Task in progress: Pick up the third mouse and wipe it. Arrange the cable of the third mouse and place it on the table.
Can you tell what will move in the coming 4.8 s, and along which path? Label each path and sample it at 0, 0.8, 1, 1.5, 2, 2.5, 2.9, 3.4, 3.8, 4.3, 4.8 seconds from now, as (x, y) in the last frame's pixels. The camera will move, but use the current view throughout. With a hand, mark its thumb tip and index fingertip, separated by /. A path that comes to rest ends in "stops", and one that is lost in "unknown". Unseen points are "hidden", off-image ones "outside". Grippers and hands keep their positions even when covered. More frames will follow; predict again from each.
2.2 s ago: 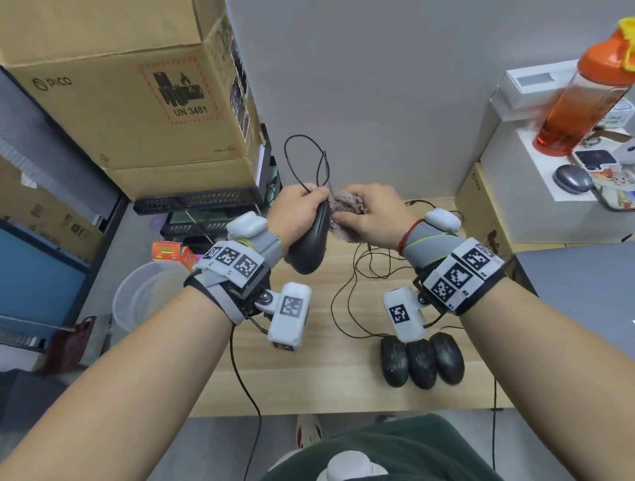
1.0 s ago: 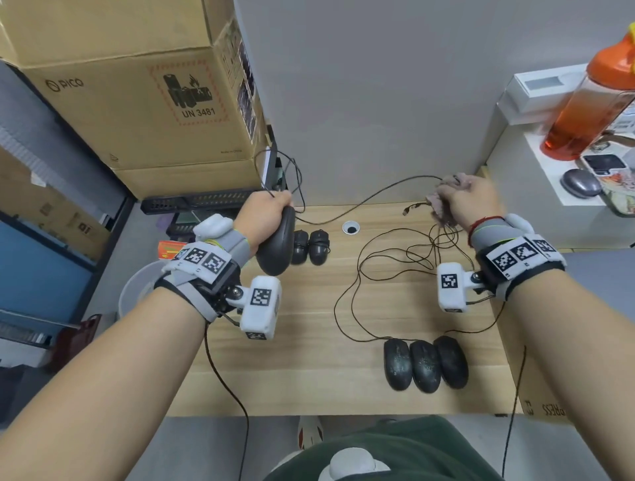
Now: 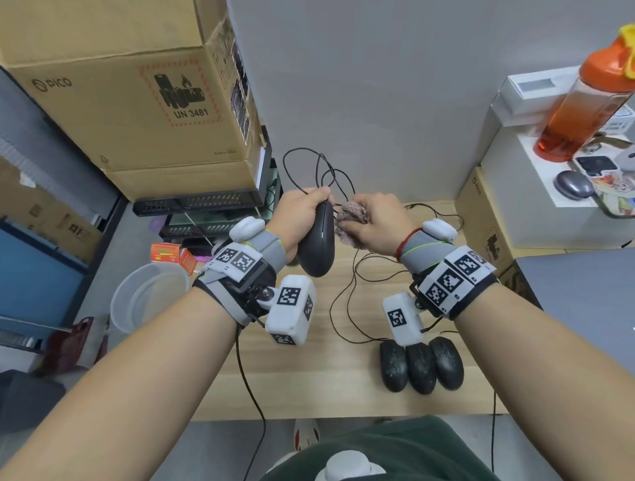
black wired mouse: (316, 241) (298, 253) (316, 258) (308, 249) (307, 249) (305, 249) (309, 247) (310, 249) (297, 299) (297, 311) (296, 266)
small mauve cloth: (350, 219) (401, 211) (368, 194) (349, 225) (385, 195) (330, 230) (334, 228) (336, 250) (339, 316) (341, 357) (341, 357)
left hand: (327, 190)/(332, 207) (324, 193)/(302, 221) (344, 180)/(336, 230) (321, 194)/(315, 221) (302, 204)/(303, 219) (302, 204)/(311, 216) (301, 206)/(306, 215) (297, 210)/(303, 221) (297, 258)/(299, 276) (311, 256)/(316, 283) (326, 222)/(325, 243)
right hand: (340, 222)/(354, 225) (389, 207)/(400, 215) (354, 197)/(368, 202) (341, 240)/(341, 229) (375, 197)/(376, 188) (325, 235)/(321, 218) (325, 228)/(330, 219) (325, 252)/(324, 250) (338, 316)/(337, 309) (317, 287)/(321, 288) (351, 212)/(356, 195)

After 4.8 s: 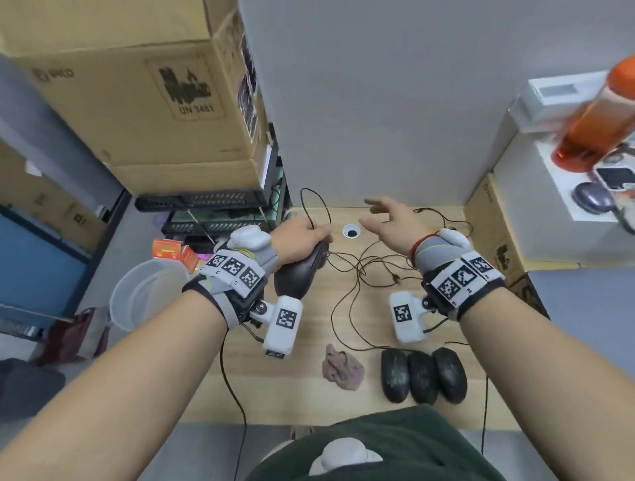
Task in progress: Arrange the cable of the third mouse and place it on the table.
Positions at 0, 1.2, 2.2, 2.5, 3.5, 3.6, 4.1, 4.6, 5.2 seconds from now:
black wired mouse: (300, 271) (305, 229) (322, 177) (313, 178) (347, 224) (350, 227) (339, 166) (335, 222) (354, 182)
left hand: (332, 226)/(331, 248) (338, 152)/(330, 181) (335, 172)/(333, 187) (329, 171)/(322, 181) (351, 249)/(340, 224) (354, 251)/(343, 226) (349, 187)/(325, 171) (341, 239)/(323, 219) (353, 195)/(345, 180)
right hand: (358, 216)/(365, 199) (335, 185)/(324, 193) (316, 204)/(319, 199) (323, 212)/(333, 222) (342, 188)/(360, 188) (336, 188)/(356, 188) (340, 200)/(335, 220) (340, 193)/(347, 210) (354, 206)/(358, 220)

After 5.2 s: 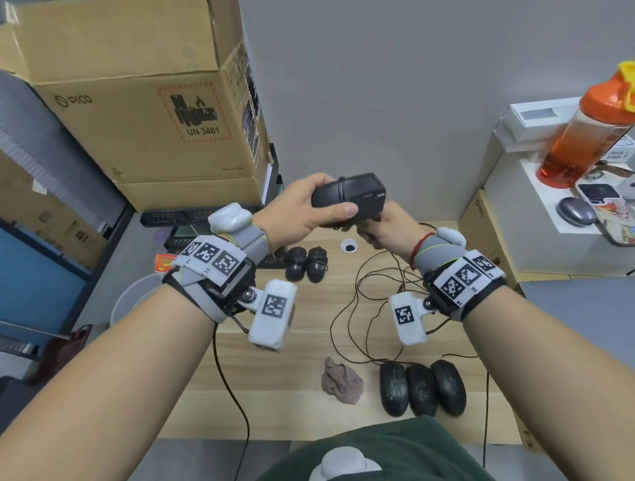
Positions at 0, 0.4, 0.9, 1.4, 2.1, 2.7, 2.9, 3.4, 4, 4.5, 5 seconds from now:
black wired mouse: (349, 197) (322, 201) (346, 231) (337, 187) (343, 224) (346, 185) (330, 184) (351, 235) (334, 180) (338, 236) (347, 184)
left hand: (349, 210)/(341, 196) (333, 215)/(315, 201) (349, 244)/(337, 226) (342, 194)/(327, 182) (345, 230)/(338, 218) (344, 195)/(338, 182) (342, 191)/(323, 181) (349, 240)/(344, 226) (331, 184)/(327, 175) (336, 239)/(329, 230) (337, 182)/(347, 193)
right hand: (350, 221)/(354, 233) (332, 218)/(333, 235) (346, 194)/(353, 206) (334, 221)/(329, 234) (346, 194)/(353, 203) (349, 210)/(345, 231) (338, 218)/(335, 233) (355, 172)/(358, 189) (346, 210)/(337, 227) (346, 194)/(349, 207) (354, 207)/(353, 228)

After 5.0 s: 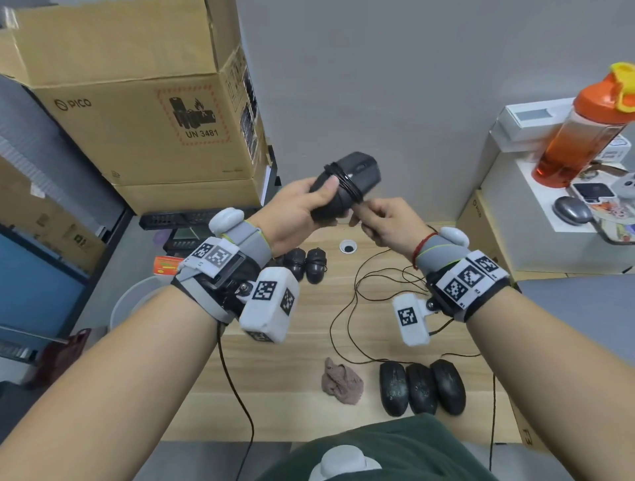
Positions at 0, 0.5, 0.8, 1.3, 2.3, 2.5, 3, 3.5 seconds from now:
black wired mouse: (345, 184) (321, 195) (320, 194) (331, 192) (326, 203) (327, 201) (335, 220) (328, 225)
left hand: (335, 183)/(346, 194) (314, 182)/(325, 196) (313, 183)/(328, 196) (317, 180)/(342, 195) (322, 189)/(330, 195) (323, 188)/(331, 193) (337, 208)/(339, 207) (329, 229)/(313, 217)
right hand: (353, 207)/(352, 228) (341, 213)/(340, 205) (344, 204)/(339, 201) (346, 204)/(364, 202) (348, 206)/(340, 193) (335, 218)/(327, 205) (339, 209)/(350, 202) (343, 221)/(336, 224)

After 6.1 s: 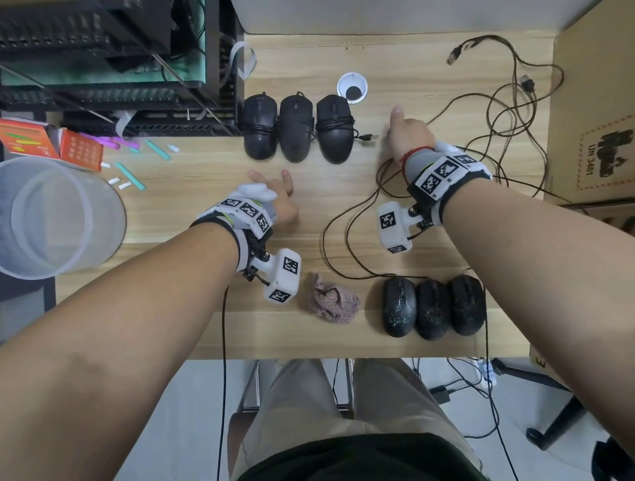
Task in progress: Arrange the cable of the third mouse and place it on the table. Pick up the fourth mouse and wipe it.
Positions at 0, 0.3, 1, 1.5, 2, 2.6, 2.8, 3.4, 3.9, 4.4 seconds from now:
small mauve cloth: (333, 300) (333, 300) (330, 302) (416, 261) (438, 265) (433, 266) (434, 263) (404, 234) (345, 246) (314, 271)
black wired mouse with smudges: (399, 306) (399, 306) (399, 306) (399, 306) (399, 302) (382, 292) (383, 288) (360, 270) (329, 265) (309, 262)
right hand: (402, 109)/(394, 138) (386, 121)/(387, 128) (333, 319)/(332, 289) (426, 274)/(428, 269) (450, 282)/(447, 273) (444, 284)/(442, 271) (447, 281)/(459, 252) (421, 244)/(398, 241) (352, 282)/(336, 259) (312, 321)/(304, 294)

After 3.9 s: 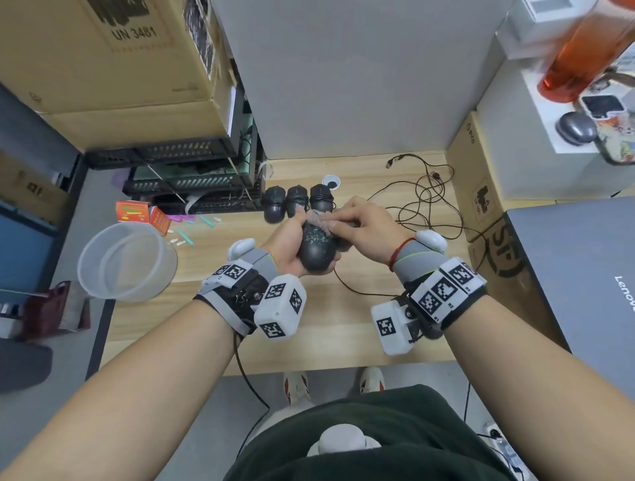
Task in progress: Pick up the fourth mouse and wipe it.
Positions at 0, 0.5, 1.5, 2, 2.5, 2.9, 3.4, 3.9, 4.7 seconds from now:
small mauve cloth: (322, 221) (308, 231) (323, 215) (333, 192) (329, 187) (315, 214) (310, 213) (312, 202) (319, 187)
black wired mouse with smudges: (316, 246) (305, 244) (302, 220) (314, 219) (317, 220) (305, 195) (305, 212) (300, 209) (308, 211)
left hand: (300, 204)/(340, 225) (282, 195)/(330, 225) (277, 182)/(318, 211) (285, 174)/(330, 208) (286, 164)/(340, 200) (293, 173)/(319, 187) (300, 194)/(317, 200) (297, 185)/(321, 190) (309, 181)/(327, 189)
right hand: (324, 223)/(316, 216) (305, 239)/(301, 226) (315, 230)/(317, 223) (322, 199)/(325, 194) (315, 191)/(316, 181) (309, 223)/(300, 212) (302, 221)/(292, 212) (305, 207)/(302, 197) (311, 194)/(310, 182)

